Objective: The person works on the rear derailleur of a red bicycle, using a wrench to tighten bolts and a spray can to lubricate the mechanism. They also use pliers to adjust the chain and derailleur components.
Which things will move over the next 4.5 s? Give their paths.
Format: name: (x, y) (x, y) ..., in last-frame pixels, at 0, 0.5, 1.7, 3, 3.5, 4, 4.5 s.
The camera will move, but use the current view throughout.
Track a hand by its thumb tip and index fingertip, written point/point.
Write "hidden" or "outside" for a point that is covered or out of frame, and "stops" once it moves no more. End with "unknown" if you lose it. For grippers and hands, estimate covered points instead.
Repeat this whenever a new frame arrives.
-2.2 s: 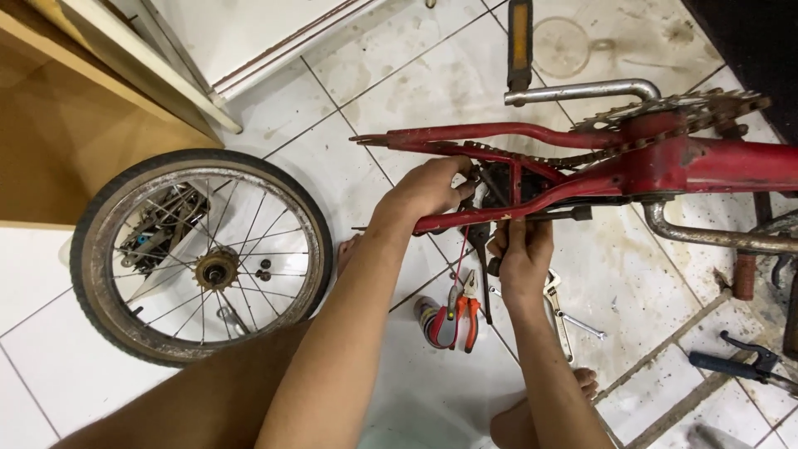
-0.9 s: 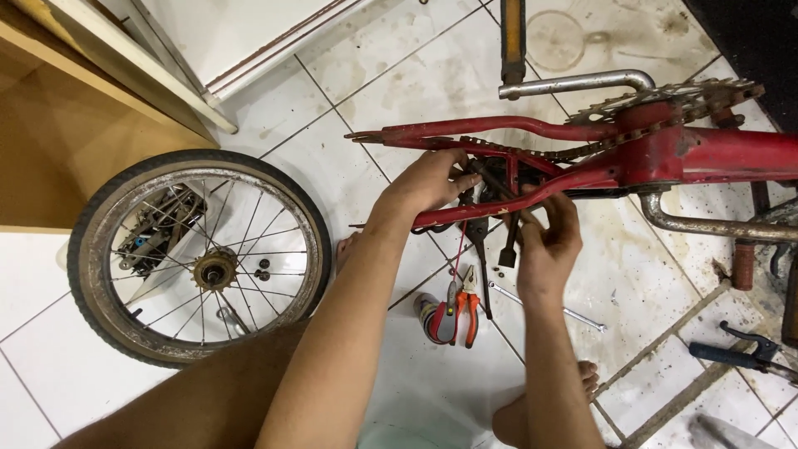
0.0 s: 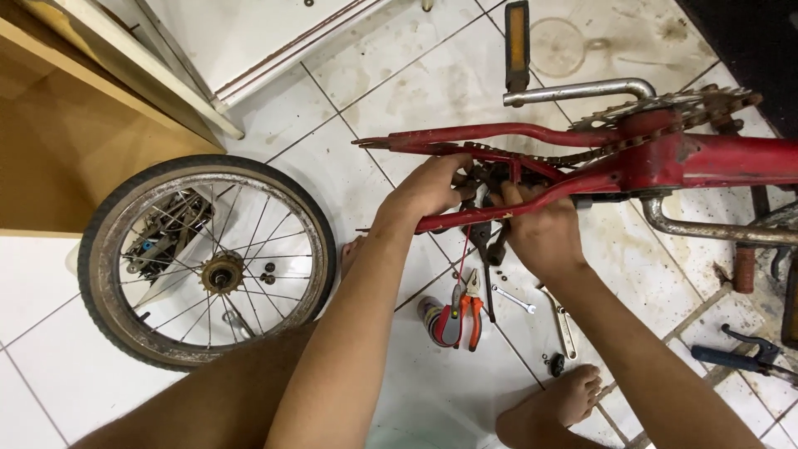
dark Y-shaped socket wrench: (511, 215) (516, 214) (498, 229) (512, 234) (503, 233) (504, 231) (514, 231)
left hand: (471, 194)/(476, 172) (460, 198)/(473, 179) (495, 185)/(475, 196) (484, 186)/(478, 184) (488, 186)/(473, 194) stops
right hand: (503, 203)/(507, 190) (514, 219)/(510, 190) (502, 204)/(502, 200) (506, 199)/(494, 225) (496, 205)/(496, 209) (501, 198)/(500, 203) (506, 193)/(494, 205)

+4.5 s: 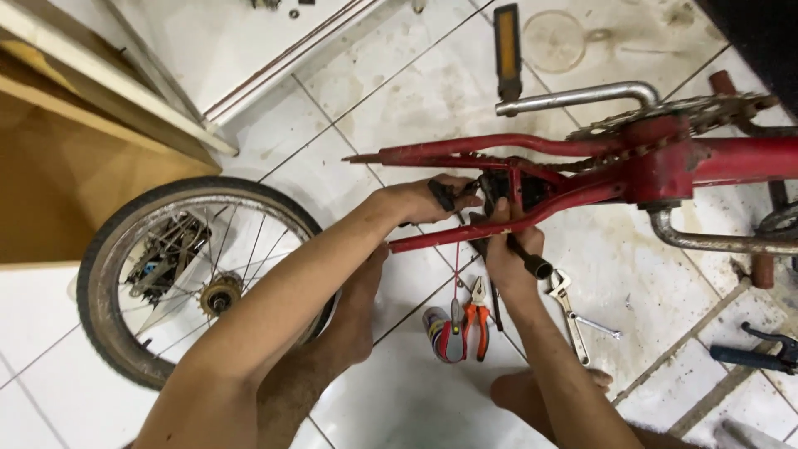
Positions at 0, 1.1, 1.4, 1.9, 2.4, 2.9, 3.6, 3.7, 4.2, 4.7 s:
left hand: (479, 197)/(472, 201) (485, 201)/(474, 206) (486, 198)/(481, 202) (487, 198)/(470, 206) (488, 199)/(468, 209) (492, 200)/(477, 197) (486, 198)/(472, 206) (487, 198)/(473, 208) (487, 208)/(463, 214) (480, 217)/(454, 209)
right hand: (501, 203)/(489, 215) (502, 200)/(492, 229) (494, 225)/(498, 245) (508, 211)/(498, 246) (492, 214)/(489, 224) (491, 214)/(494, 220) (492, 255)/(488, 224) (492, 249)/(491, 231) (528, 225)/(511, 230) (487, 221)/(496, 233)

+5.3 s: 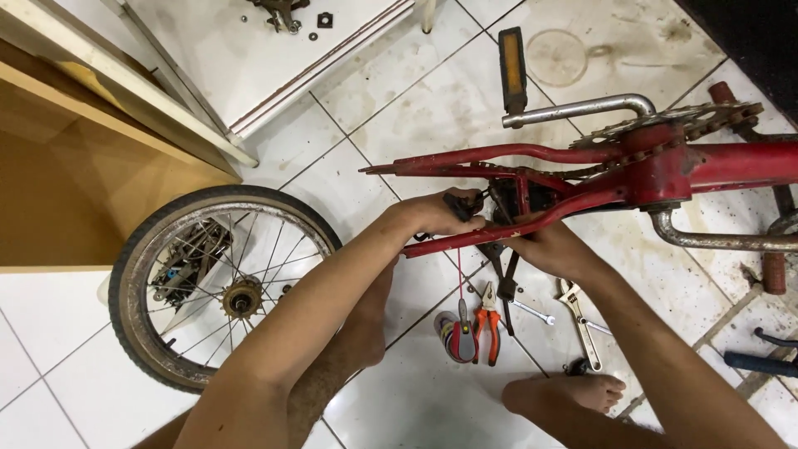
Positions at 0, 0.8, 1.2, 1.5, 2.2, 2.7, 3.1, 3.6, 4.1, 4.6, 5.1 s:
left hand: (482, 218)/(471, 206) (484, 216)/(470, 209) (485, 216)/(469, 214) (491, 214)/(471, 215) (501, 217)/(471, 216) (499, 199)/(469, 219) (498, 208)/(474, 210) (476, 210)/(482, 193) (476, 204)/(478, 198) (481, 199)/(479, 203) (480, 198)/(473, 206)
right hand: (493, 237)/(499, 236) (521, 246)/(522, 220) (518, 244)/(520, 228) (508, 234)/(519, 226) (520, 248)/(531, 225) (513, 240)/(564, 222) (527, 227)/(519, 223) (522, 213)/(509, 236) (520, 210)/(507, 241) (509, 219)/(493, 234) (508, 222)/(509, 230)

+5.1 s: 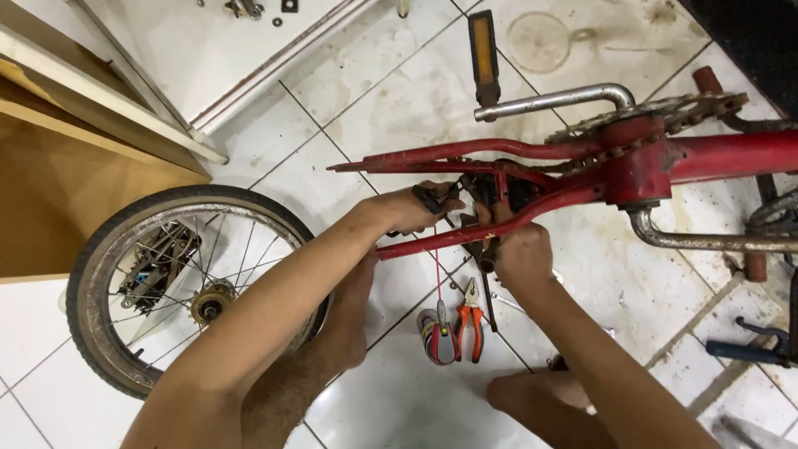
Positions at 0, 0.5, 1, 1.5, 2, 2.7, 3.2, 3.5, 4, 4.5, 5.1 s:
dark Y-shaped socket wrench: (495, 234) (497, 237) (506, 245) (522, 230) (510, 224) (498, 214) (508, 210) (516, 221) (508, 228) (500, 231) (501, 232)
black brake caliper: (438, 198) (442, 201) (453, 207) (461, 201) (451, 194) (448, 207) (449, 204) (449, 198) (449, 208) (450, 215) (450, 216)
left hand: (461, 196)/(455, 204) (465, 201)/(468, 201) (479, 207)/(470, 180) (479, 203)/(476, 178) (477, 192)/(468, 203) (477, 190)/(472, 205) (471, 202)/(462, 208) (466, 195)/(457, 202) (465, 197)/(465, 205) (466, 207)/(460, 212) (463, 208)/(463, 216)
right hand: (491, 221)/(492, 229) (511, 236)/(502, 201) (505, 257)/(504, 242) (509, 227)/(511, 233) (499, 196)/(497, 227) (495, 194)/(492, 223) (496, 193)/(500, 225) (490, 200)/(489, 226) (487, 204)/(481, 226) (486, 212)/(488, 229) (486, 222)/(507, 229)

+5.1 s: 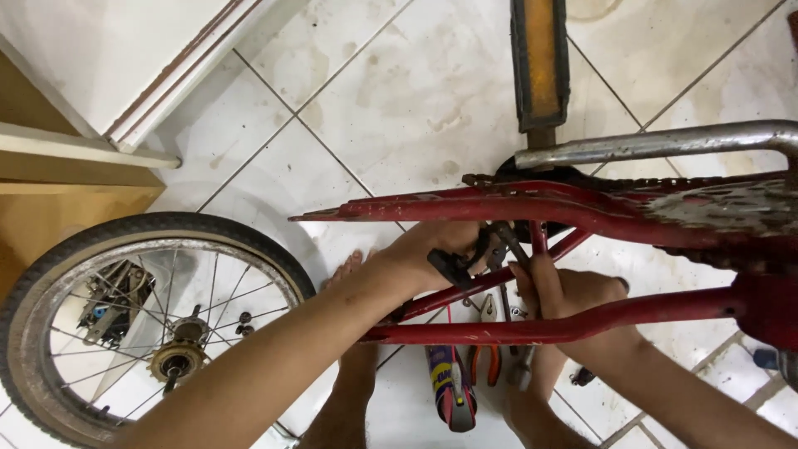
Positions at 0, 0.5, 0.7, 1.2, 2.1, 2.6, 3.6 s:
dark Y-shaped socket wrench: (539, 289) (557, 297) (551, 288) (537, 297) (545, 302) stops
left hand: (485, 251)/(485, 261) (488, 230)/(500, 231) (493, 238)/(493, 246) (490, 252)/(471, 261) (484, 253)/(474, 268) (480, 256)/(475, 257) (475, 254)/(483, 248)
right hand: (517, 274)/(546, 284) (532, 267)/(538, 305) (528, 258)/(535, 298) (516, 274)/(522, 294) (517, 267)/(519, 304) (522, 260)/(507, 305) (522, 263)/(526, 306)

